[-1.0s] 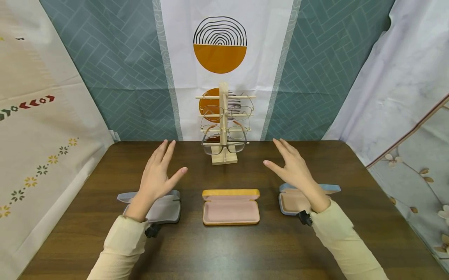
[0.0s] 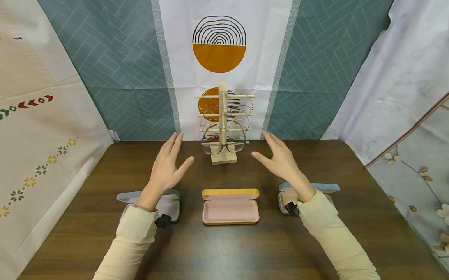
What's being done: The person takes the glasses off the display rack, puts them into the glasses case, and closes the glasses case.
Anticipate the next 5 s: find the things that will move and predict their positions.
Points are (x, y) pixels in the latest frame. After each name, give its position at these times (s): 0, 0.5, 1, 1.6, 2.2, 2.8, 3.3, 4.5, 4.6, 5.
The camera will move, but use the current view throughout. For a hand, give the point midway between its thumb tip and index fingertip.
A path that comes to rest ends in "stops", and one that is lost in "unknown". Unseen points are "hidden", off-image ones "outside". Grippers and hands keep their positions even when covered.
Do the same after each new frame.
left hand: (186, 145) (186, 138) (183, 129) (180, 120) (188, 113) (194, 109) (199, 108) (199, 105) stops
right hand: (256, 143) (255, 135) (256, 127) (258, 119) (256, 111) (252, 108) (248, 106) stops

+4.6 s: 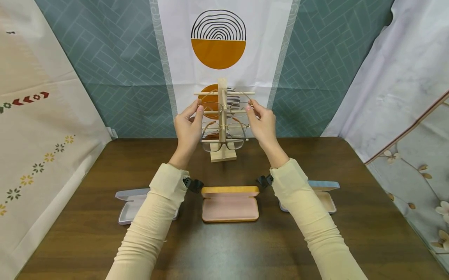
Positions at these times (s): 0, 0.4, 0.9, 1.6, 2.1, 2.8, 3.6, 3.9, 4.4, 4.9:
thin gold wire-frame glasses: (224, 105) (224, 104) (224, 104) (224, 106) (226, 112) (229, 122) (230, 137) (230, 141) (229, 147) (230, 155)
left hand: (198, 102) (197, 101) (194, 99) (193, 99) (195, 106) (200, 116) (200, 131) (200, 136) (199, 143) (199, 150)
right hand: (246, 102) (246, 100) (246, 100) (247, 101) (251, 105) (255, 116) (256, 128) (255, 133) (255, 140) (258, 143)

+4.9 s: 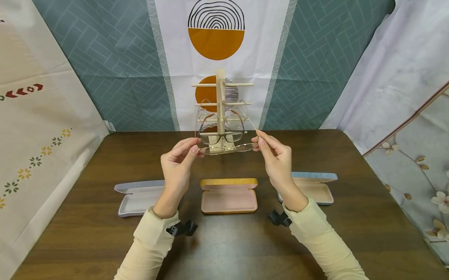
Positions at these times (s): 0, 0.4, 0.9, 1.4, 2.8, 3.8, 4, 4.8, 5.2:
thin gold wire-frame glasses: (228, 148) (229, 151) (229, 158) (229, 163) (228, 170) stops
left hand: (197, 143) (197, 147) (197, 153) (198, 159) (197, 165) stops
right hand: (256, 136) (256, 139) (258, 146) (258, 154) (256, 161) (253, 163) stops

